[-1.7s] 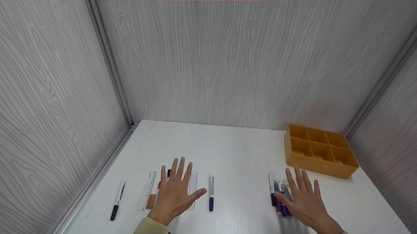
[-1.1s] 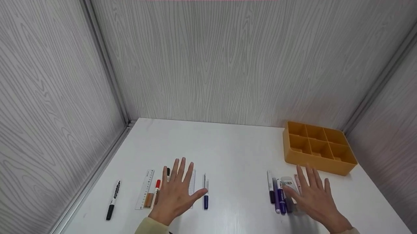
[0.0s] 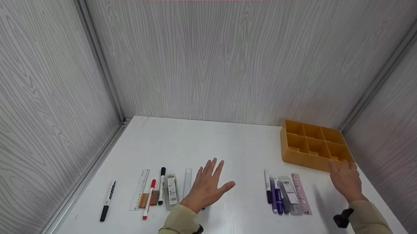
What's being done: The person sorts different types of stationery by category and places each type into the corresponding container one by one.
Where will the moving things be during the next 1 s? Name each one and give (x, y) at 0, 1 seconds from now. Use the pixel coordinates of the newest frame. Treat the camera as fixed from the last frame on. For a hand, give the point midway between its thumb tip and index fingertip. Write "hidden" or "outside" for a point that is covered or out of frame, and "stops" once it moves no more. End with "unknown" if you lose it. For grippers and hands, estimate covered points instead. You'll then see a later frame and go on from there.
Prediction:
left hand: (225, 168) (274, 163)

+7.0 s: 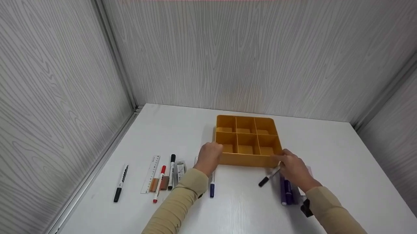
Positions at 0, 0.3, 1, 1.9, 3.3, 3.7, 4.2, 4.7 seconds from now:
orange six-compartment organizer: hidden (246, 143) (241, 148) (237, 155) stops

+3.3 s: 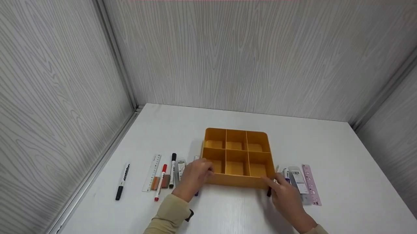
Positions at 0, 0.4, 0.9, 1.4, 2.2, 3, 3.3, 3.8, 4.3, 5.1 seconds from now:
purple pen with white end: (280, 187) (280, 187) (280, 187) (280, 187) (278, 185) (285, 176) (283, 168) (272, 166) (261, 168) (254, 173)
right hand: (264, 178) (265, 179) (288, 173) (274, 186) (277, 189) (285, 179) (284, 172) (275, 170) (261, 170) (246, 171)

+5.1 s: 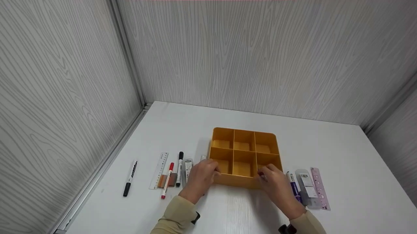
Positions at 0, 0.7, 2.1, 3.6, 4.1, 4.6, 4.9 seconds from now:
thick white marker with blue cap: (294, 187) (294, 187) (292, 185) (295, 174) (279, 168) (269, 168) (266, 168)
right hand: (254, 172) (257, 170) (288, 189) (292, 177) (279, 173) (268, 174) (264, 173)

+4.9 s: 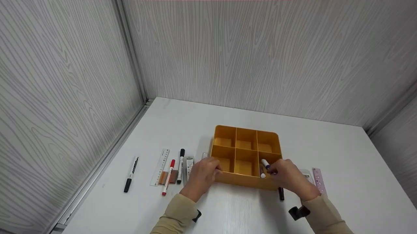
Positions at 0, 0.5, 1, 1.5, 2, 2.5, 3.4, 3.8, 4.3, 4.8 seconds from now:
thin white marker with black cap: (281, 193) (281, 193) (281, 193) (281, 193) (281, 193) (281, 193) (285, 188) (286, 185) (288, 173) (289, 164)
right hand: (265, 172) (260, 170) (260, 167) (262, 165) (282, 166) (283, 185) (282, 183) (284, 182) (288, 176) (291, 169)

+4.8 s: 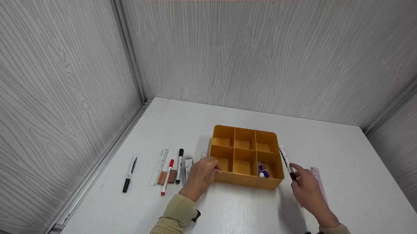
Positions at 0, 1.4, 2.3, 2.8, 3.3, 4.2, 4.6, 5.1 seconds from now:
thin white marker with black cap: (287, 163) (272, 169) (269, 171) stops
right hand: (289, 169) (272, 171) (266, 172) (289, 173) (304, 188) (295, 193) (291, 193) (289, 194)

